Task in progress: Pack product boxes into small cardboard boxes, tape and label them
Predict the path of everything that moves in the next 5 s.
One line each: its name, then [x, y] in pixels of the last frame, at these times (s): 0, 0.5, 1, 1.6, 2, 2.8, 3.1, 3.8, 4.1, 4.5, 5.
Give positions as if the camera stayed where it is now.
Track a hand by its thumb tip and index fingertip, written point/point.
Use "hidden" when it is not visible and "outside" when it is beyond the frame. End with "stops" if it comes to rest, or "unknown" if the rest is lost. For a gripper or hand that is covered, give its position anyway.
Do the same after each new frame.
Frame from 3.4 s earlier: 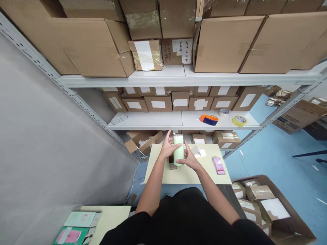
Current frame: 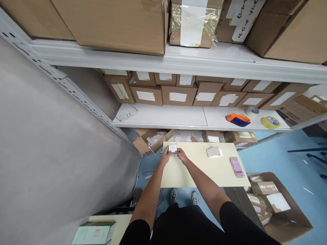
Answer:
orange and blue tape dispenser: [238, 120] [238, 120] [238, 120] [236, 117] [229, 121] [222, 164] [227, 174] [231, 177] stops
left hand: [171, 149]/[168, 144] [168, 147]/[162, 143] [207, 145]/[204, 138] [220, 152]/[216, 145] [213, 159]/[208, 152] [213, 167]/[208, 161] [213, 171]/[209, 164] [208, 189]/[203, 180] [184, 227]/[178, 213] outside outside
right hand: [175, 152]/[175, 150] [173, 150]/[175, 145] [221, 150]/[220, 144] [239, 125]/[241, 116] [232, 126]/[232, 121] [229, 172]/[225, 166] [233, 180]/[230, 176] [229, 178]/[226, 170] [205, 201]/[201, 187] outside/[169, 227] outside

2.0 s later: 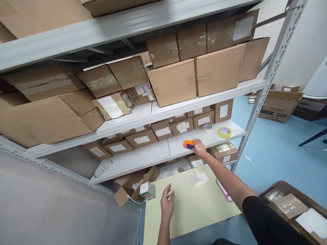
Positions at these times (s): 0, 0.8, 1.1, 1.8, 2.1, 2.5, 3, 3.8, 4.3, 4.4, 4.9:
orange and blue tape dispenser: [191, 144] [207, 192] [219, 203] [225, 206] stops
left hand: [173, 191]/[171, 185] [179, 200]/[176, 194] [181, 205]/[179, 198] [170, 231]/[168, 221] outside outside outside unknown
right hand: [192, 149]/[192, 144] [212, 200]/[208, 193] [224, 209]/[221, 206] [198, 210]/[198, 199] outside/[165, 231] outside outside unknown

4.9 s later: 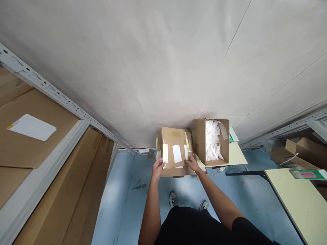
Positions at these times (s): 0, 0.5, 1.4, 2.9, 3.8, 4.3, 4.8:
small brown cardboard box with white labels: [176, 148] [181, 143] [305, 172] outside outside outside outside
left hand: [166, 163]/[164, 159] [166, 166]/[164, 156] [286, 177]/[283, 164] outside outside outside outside
right hand: [186, 161]/[187, 153] [201, 157]/[199, 149] outside outside outside unknown

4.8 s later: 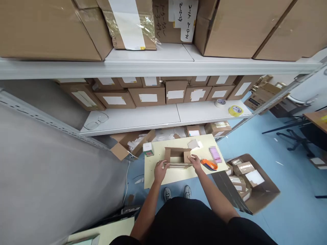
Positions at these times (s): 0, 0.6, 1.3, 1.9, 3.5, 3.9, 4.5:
small brown cardboard box with white labels: [178, 157] [177, 158] [178, 158] [178, 158] [184, 165] [185, 166] [189, 167]
left hand: [168, 163]/[167, 161] [169, 159]/[163, 148] [171, 161]/[169, 153] [170, 160]/[169, 154] [177, 162]/[173, 161] [177, 162]/[173, 162] [182, 162]/[178, 161]
right hand: [189, 156]/[190, 153] [187, 160]/[189, 156] [187, 159]/[189, 154] [187, 159]/[189, 155] [198, 162]/[197, 157] [211, 168]/[210, 164] unknown

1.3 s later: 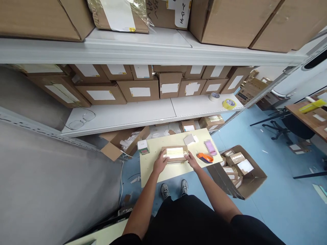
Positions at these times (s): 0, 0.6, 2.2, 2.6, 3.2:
small brown cardboard box with white labels: [175, 154] [175, 154] [181, 160] [182, 162] [186, 162]
left hand: [168, 157]/[166, 149] [167, 157]/[165, 150] [174, 158]/[170, 157] [174, 158]/[170, 158] [179, 157]/[175, 157]
right hand: [185, 154]/[186, 149] [185, 154]/[186, 150] [195, 157]/[194, 152] [207, 161]/[206, 157] unknown

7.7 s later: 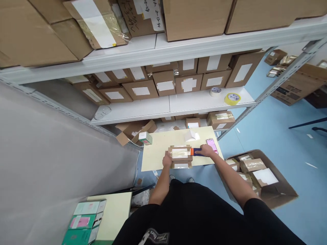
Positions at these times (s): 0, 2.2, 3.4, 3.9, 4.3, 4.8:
small brown cardboard box with white labels: [180, 156] [170, 149] [171, 149] [169, 148] [172, 151] [172, 152]
left hand: [169, 152]/[168, 152] [161, 145]/[158, 143] [159, 156]/[160, 149] [164, 153]/[167, 149] [166, 159]/[167, 155] [169, 162]/[169, 163]
right hand: [195, 152]/[200, 152] [181, 145]/[184, 146] unknown

